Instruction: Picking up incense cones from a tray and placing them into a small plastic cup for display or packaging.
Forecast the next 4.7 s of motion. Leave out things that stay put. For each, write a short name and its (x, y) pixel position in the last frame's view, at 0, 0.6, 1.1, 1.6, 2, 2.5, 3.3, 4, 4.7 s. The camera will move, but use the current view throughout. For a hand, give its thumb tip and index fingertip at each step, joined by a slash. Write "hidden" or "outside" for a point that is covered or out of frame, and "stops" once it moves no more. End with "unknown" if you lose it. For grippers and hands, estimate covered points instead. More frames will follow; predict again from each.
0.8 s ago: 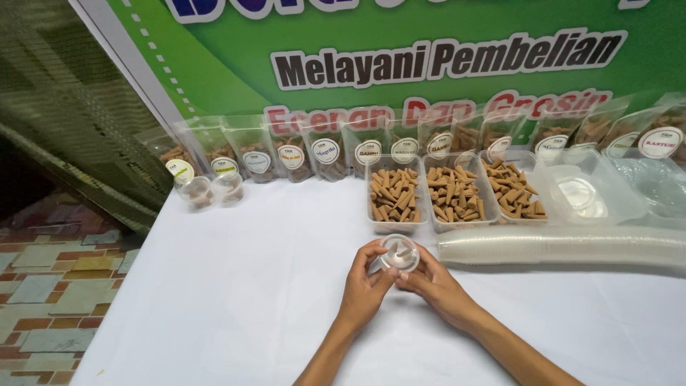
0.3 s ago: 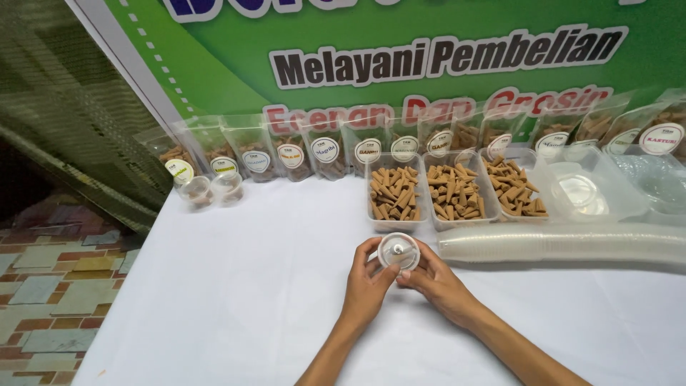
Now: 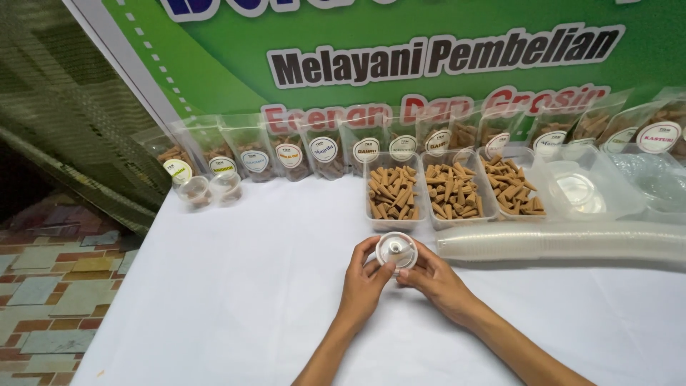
left hand: (393, 263)/(382, 239) (382, 257)/(377, 239) (391, 260)/(385, 238) (385, 258)/(383, 237) (374, 253)/(375, 237) (393, 261)/(384, 237) (376, 253)/(382, 244) (391, 261)/(385, 238) (395, 264)/(387, 239)
right hand: (398, 272)/(395, 238) (403, 269)/(402, 239) (398, 275)/(391, 243) (409, 263)/(390, 246) (406, 270)/(400, 244) (398, 277)/(390, 244) (401, 275)/(401, 247) (404, 271)/(389, 246) (398, 278)/(389, 246)

